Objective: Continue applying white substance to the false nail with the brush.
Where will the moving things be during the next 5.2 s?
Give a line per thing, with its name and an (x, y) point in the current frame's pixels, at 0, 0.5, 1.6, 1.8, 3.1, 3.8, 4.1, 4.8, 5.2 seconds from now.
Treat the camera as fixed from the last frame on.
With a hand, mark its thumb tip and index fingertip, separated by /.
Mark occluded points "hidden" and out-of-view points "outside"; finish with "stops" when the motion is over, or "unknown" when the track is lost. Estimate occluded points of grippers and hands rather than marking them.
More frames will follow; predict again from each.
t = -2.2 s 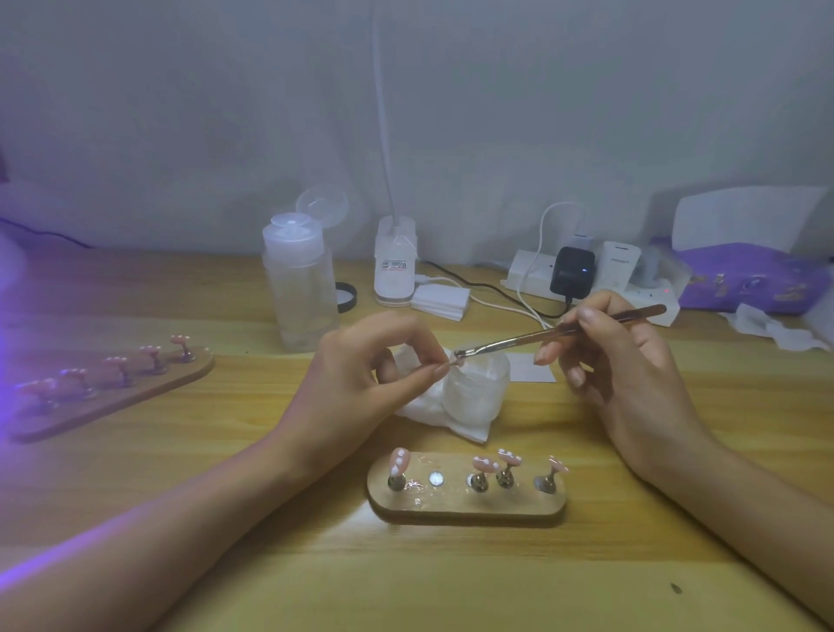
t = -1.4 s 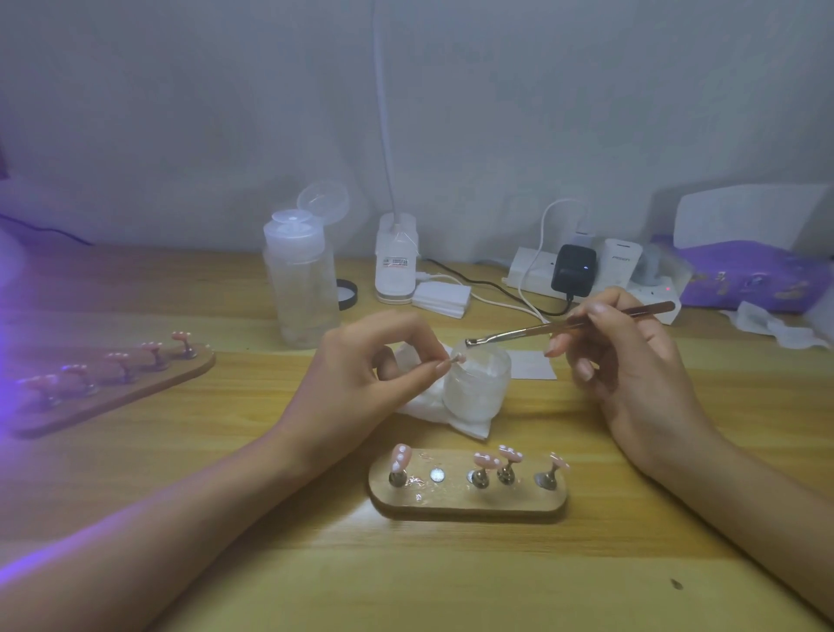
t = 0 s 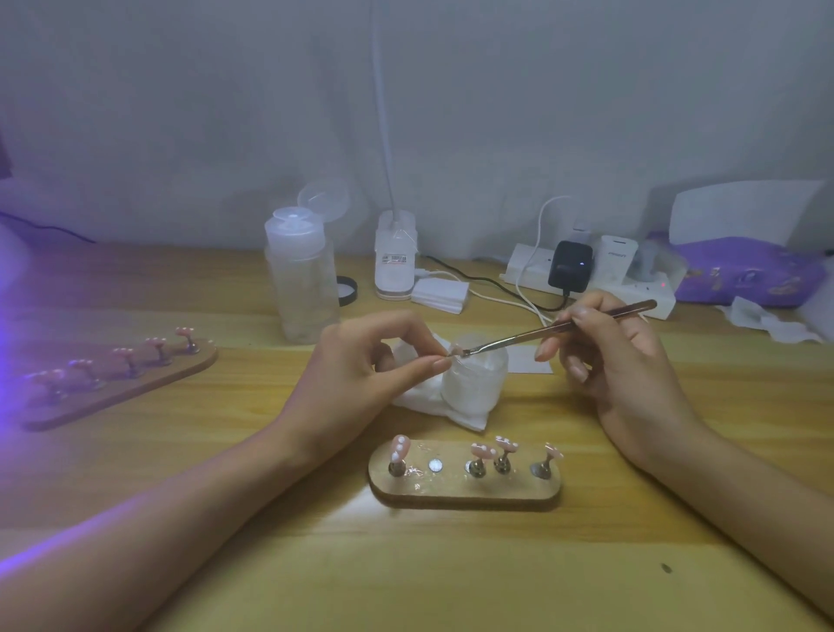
brown-handled nail brush: (559, 327) (556, 329) (557, 326) (560, 323) (609, 305) (552, 324) (556, 331) (560, 326) (570, 321)
right hand: (571, 306)/(571, 322) (567, 303)/(570, 323) (569, 304)/(571, 324) (577, 299)/(577, 320) (617, 290)/(614, 299) (574, 293)/(579, 318) (573, 301)/(584, 321) (577, 298)/(588, 320) (590, 290)/(594, 321)

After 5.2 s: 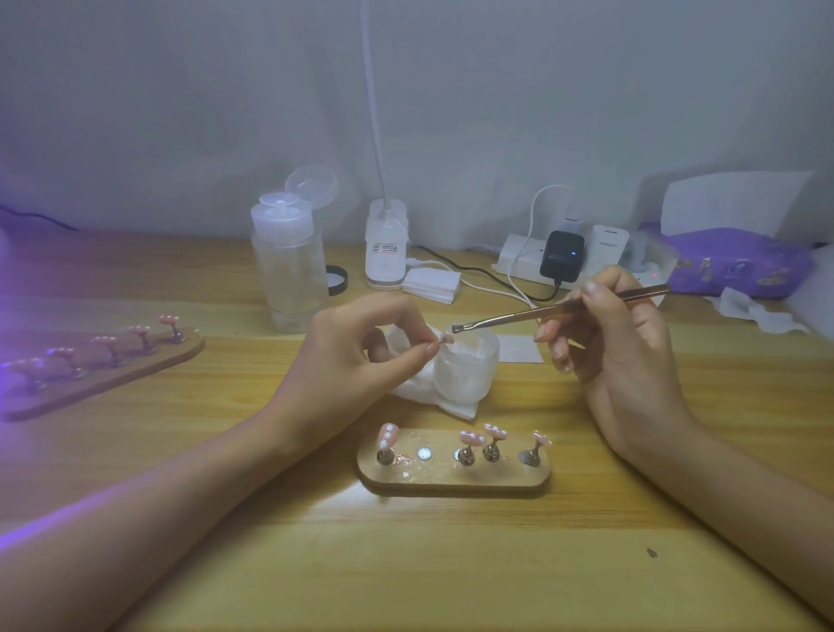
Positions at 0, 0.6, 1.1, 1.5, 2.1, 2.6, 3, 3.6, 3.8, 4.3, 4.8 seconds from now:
brown-handled nail brush: (560, 309) (566, 316) (564, 317) (568, 315) (576, 305) (534, 311) (562, 308) (554, 310) (548, 312) stops
pink dotted false nail on metal holder: (446, 339) (377, 247) (442, 454) (427, 436) stops
pink dotted false nail on metal holder: (469, 446) (469, 446) (469, 446) (469, 446) (490, 456) (440, 313) (430, 323) (446, 338) stops
left hand: (431, 351)/(423, 358) (391, 264)/(380, 262) (449, 461)/(447, 460) (437, 455)/(440, 443) (492, 423)/(480, 441) (440, 321)/(428, 328) (425, 335)/(419, 333) (437, 346)/(428, 353) stops
right hand: (580, 278)/(584, 308) (580, 285)/(589, 309) (580, 283)/(587, 308) (585, 283)/(590, 309) (594, 276)/(598, 302) (523, 287)/(529, 314) (574, 280)/(577, 305) (577, 282)/(576, 307) (571, 283)/(569, 310) (570, 283)/(578, 310) (564, 284)/(568, 310)

